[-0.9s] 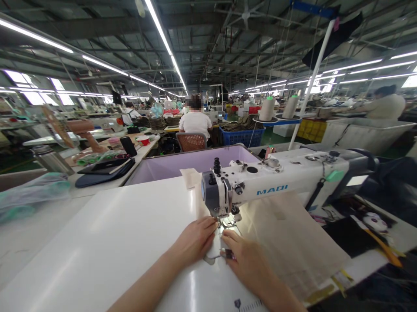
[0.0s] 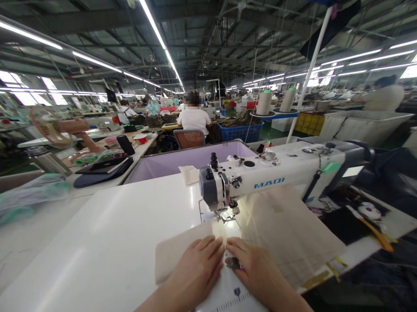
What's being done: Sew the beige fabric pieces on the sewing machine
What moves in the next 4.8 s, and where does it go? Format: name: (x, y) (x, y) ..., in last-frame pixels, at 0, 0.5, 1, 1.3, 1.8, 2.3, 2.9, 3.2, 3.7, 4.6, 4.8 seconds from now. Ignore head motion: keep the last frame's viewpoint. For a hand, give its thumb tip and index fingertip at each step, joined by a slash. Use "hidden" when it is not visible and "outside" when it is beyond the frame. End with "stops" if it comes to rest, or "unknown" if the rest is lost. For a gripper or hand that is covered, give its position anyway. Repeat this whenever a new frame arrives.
folded beige fabric piece: (189, 247) (188, 235) (186, 219) (184, 221) (184, 251) (202, 257) (187, 241) (188, 241) (188, 240) (189, 220) (187, 214)
small dark thread snips: (233, 263) (228, 247) (226, 241) (225, 252) (240, 241) (235, 272) (229, 252) (230, 249) (229, 247) (226, 238) (226, 238)
left hand: (221, 263)/(230, 248) (220, 248)/(226, 240) (214, 226)/(220, 223) (215, 227)/(220, 223) (196, 230)/(204, 228) (183, 238)/(181, 241) (218, 239)/(223, 227) (220, 236)/(224, 222) (221, 237)/(224, 224) (218, 235)/(220, 237) (215, 227)/(218, 229)
right hand: (237, 263)/(225, 255) (231, 246)/(226, 244) (225, 240)/(222, 238) (227, 253)/(221, 248) (236, 237)/(230, 231) (244, 276)/(227, 265) (238, 257)/(221, 248) (238, 253)/(222, 246) (238, 252)/(222, 244) (234, 239)/(220, 235) (233, 240)/(220, 236)

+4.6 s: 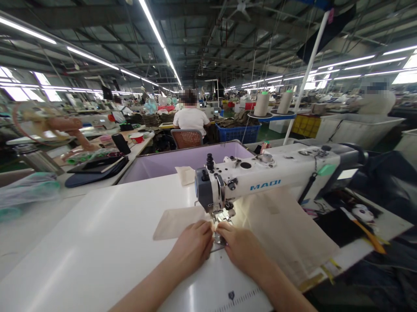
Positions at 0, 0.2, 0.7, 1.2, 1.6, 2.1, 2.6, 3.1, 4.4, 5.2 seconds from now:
folded beige fabric piece: (184, 222) (182, 216) (179, 223) (214, 270) (212, 261) (213, 247) (194, 199) (193, 194) stops
folded beige fabric piece: hidden hidden hidden hidden hidden hidden (269, 240) (266, 237) (201, 261) (200, 276)
small dark thread snips: (222, 241) (222, 240) (222, 254) (226, 263) (221, 245) (226, 252) (275, 262) (270, 264) (243, 253) (243, 268)
left hand: (213, 237)/(215, 239) (210, 230)/(214, 231) (207, 231)/(214, 223) (214, 252)/(221, 249) (213, 237)/(215, 240) (211, 255)/(217, 238) (195, 221)/(198, 210) (214, 260)/(222, 251) (173, 254)/(175, 270) (163, 272)/(160, 258)
right hand: (229, 242)/(215, 237) (228, 243)/(215, 239) (230, 257)/(215, 244) (234, 268)/(218, 257) (226, 245)/(217, 244) (232, 256)/(217, 248) (269, 260)/(266, 262) (273, 263)/(268, 267) (229, 251)/(232, 238) (229, 268)/(227, 267)

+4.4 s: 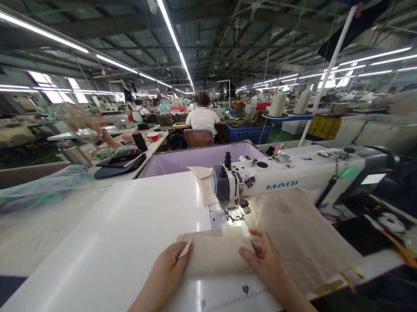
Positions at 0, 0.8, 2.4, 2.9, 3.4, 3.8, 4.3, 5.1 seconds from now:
folded beige fabric piece: (216, 251) (215, 265) stops
small dark thread snips: (257, 249) (256, 263) hidden hidden hidden (259, 262) (260, 259) (255, 257)
left hand: (191, 242)/(192, 257) (182, 258)/(178, 246) (183, 260)/(191, 261) (182, 259)/(189, 260) (183, 258)/(189, 260) (191, 259)/(193, 260) (190, 263)/(193, 262) (189, 262)/(190, 258)
right hand: (243, 245)/(245, 234) (243, 262)/(240, 261) unknown

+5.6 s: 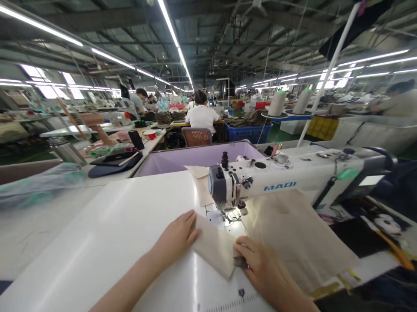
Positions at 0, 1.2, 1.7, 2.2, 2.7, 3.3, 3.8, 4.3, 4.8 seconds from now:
folded beige fabric piece: (214, 244) (214, 222) (213, 217) (207, 198) (188, 226) (205, 200) (203, 195) (220, 239) (195, 249)
small dark thread snips: (240, 262) (232, 253) (233, 255) (230, 238) (236, 251) (237, 256) (236, 256) (241, 254) (233, 258)
left hand: (199, 229)/(198, 217) (217, 205)/(217, 204) (225, 253)/(233, 244) (221, 228)/(226, 227) (224, 243)/(227, 238) (218, 220)/(221, 220) (218, 220)/(220, 217) (217, 233)/(218, 238) (219, 244)/(229, 229)
right hand: (250, 265)/(234, 257) (237, 255)/(227, 250) (240, 255)/(228, 249) (236, 238)/(225, 235) (242, 257)/(228, 240) (239, 257)/(228, 250) (236, 255)/(227, 249) (238, 252)/(231, 245) (236, 259)/(227, 250)

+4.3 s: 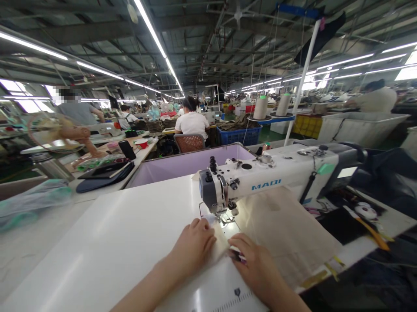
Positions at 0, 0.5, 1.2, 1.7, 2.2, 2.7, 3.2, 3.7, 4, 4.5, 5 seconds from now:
folded beige fabric piece: (215, 243) (191, 256) (187, 253) (189, 251) (189, 235) (186, 224) (186, 223) (184, 225) (203, 268) (191, 266) (187, 245)
small dark thread snips: (237, 255) (229, 260) (228, 259) (233, 264) (227, 248) (227, 253) (227, 253) (228, 250) (246, 246) (233, 284) (231, 256)
left hand: (212, 237)/(214, 242) (215, 247)/(224, 232) (219, 245)/(224, 229) (221, 259)/(231, 244) (219, 244)/(226, 234) (214, 232)/(220, 223) (214, 231)/(220, 222) (208, 225)/(219, 225) (187, 232)/(189, 232) (206, 257)/(210, 257) (217, 243)/(223, 228)
right hand: (233, 254)/(226, 248) (232, 261)/(223, 253) (233, 260)/(222, 253) (238, 266)/(223, 250) (231, 245)/(221, 238) (228, 251)/(220, 242) (230, 253)/(220, 243) (230, 252)/(221, 242) (243, 245)/(234, 235) (241, 287)/(227, 279) (234, 257)/(222, 251)

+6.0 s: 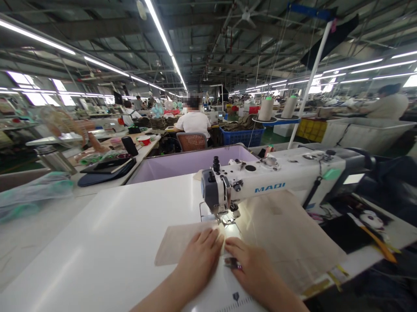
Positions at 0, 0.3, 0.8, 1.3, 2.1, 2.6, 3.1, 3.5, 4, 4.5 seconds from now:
folded beige fabric piece: (188, 243) (190, 241) (187, 218) (211, 271) (217, 260) (214, 255) (217, 275) (220, 276) (219, 273) (220, 272)
small dark thread snips: (232, 263) (232, 261) (226, 242) (230, 255) (226, 242) (226, 254) (227, 269) (230, 274) (229, 263) (229, 264)
left hand: (217, 254)/(226, 240) (219, 262)/(229, 252) (215, 232)/(220, 230) (218, 244)/(222, 244) (216, 233)/(219, 236) (214, 239)/(220, 225) (215, 267)/(224, 248) (219, 273)/(226, 255) (220, 264)/(224, 238) (223, 264)/(223, 237)
right hand: (237, 266)/(222, 254) (240, 265)/(223, 253) (231, 244)/(220, 239) (237, 260)/(221, 247) (230, 245)/(219, 241) (234, 259)/(220, 247) (230, 270)/(222, 264) (236, 276)/(227, 274) (232, 262)/(226, 262) (234, 266)/(226, 264)

